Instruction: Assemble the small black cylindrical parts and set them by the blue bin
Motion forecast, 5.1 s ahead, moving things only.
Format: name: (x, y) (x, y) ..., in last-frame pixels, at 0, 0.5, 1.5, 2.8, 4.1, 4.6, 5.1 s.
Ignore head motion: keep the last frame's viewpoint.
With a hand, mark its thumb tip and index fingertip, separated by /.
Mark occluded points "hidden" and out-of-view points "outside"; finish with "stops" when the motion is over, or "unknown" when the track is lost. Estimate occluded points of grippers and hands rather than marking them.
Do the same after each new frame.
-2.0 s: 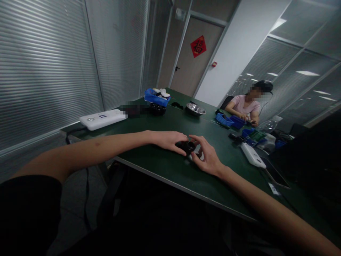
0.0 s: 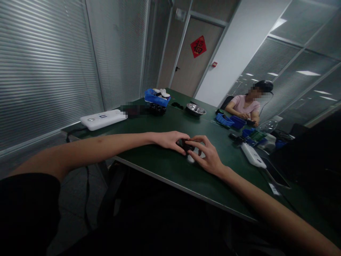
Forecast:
right hand: (191, 152)/(186, 143) (193, 153)/(186, 145) (191, 153)/(188, 143) (193, 147)/(191, 136) stops

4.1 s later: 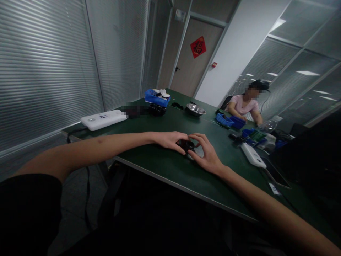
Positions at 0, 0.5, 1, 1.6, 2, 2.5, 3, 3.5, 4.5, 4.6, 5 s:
right hand: (190, 151)/(189, 137) (193, 151)/(191, 137) (194, 149)/(191, 137) (194, 145)/(192, 137) (190, 150)/(189, 138) (192, 151)/(191, 138) (191, 152)/(190, 147) stops

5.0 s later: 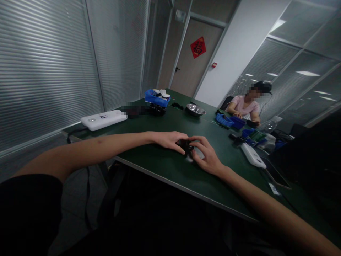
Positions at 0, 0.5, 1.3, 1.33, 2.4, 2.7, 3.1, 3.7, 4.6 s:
black ring cap: (190, 146) (190, 146) (190, 147) (190, 147) (190, 147) (191, 145) (196, 141) (196, 144) (196, 144)
right hand: (192, 152)/(188, 147) (192, 152)/(188, 147) (190, 153)/(188, 147) (190, 153)/(188, 147) (191, 152)/(188, 147) (193, 152)/(189, 147) (196, 145)/(195, 141) (199, 140)/(198, 144) (200, 143)/(196, 138)

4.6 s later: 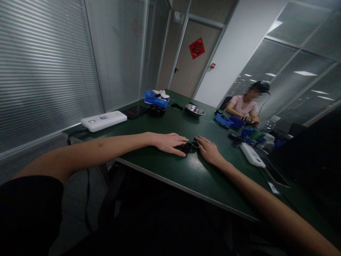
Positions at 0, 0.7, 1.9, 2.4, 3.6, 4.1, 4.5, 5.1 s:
black cylindrical housing: (186, 148) (185, 148) (186, 147) (187, 146) (186, 140) (187, 138) (178, 128) (162, 114)
black ring cap: (196, 144) (195, 144) (194, 142) (190, 140) (187, 136) (188, 135) (179, 125) (162, 111)
right hand: (199, 144)/(195, 138) (199, 144)/(195, 138) (200, 144)/(192, 139) (196, 144)/(191, 136) (190, 154)/(186, 136) (197, 145)/(192, 137) (197, 146)/(191, 140) (196, 147)/(190, 143)

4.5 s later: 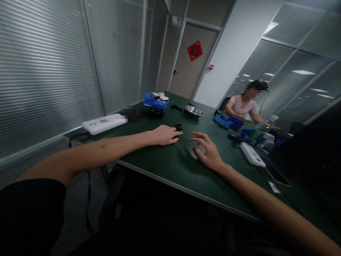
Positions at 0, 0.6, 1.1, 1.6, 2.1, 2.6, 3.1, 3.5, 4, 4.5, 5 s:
black cylindrical housing: (178, 129) (161, 116) (161, 116) hidden hidden hidden hidden hidden hidden hidden hidden
black ring cap: (178, 126) (162, 113) (162, 113) hidden hidden hidden hidden hidden hidden hidden hidden
black cylindrical housing: hidden hidden hidden hidden hidden (163, 118) (164, 124) (175, 136) (180, 145) stops
black ring cap: hidden hidden hidden (237, 140) (237, 140) (237, 140) (237, 139) (201, 138) (190, 144) stops
left hand: (179, 139)/(184, 133) (168, 127)/(167, 120) (168, 127)/(167, 119) (168, 127)/(165, 122) (168, 128)/(166, 124) (168, 129)/(166, 125) (168, 129)/(166, 126) (179, 140)/(180, 137) (184, 154)/(185, 147) stops
right hand: (196, 146)/(190, 141) (196, 147)/(190, 144) (196, 148)/(189, 145) (195, 148)/(189, 146) (199, 144)/(194, 142) (238, 142)/(242, 138) (237, 140)/(238, 140) (206, 141)/(204, 138) (191, 150)/(191, 141) stops

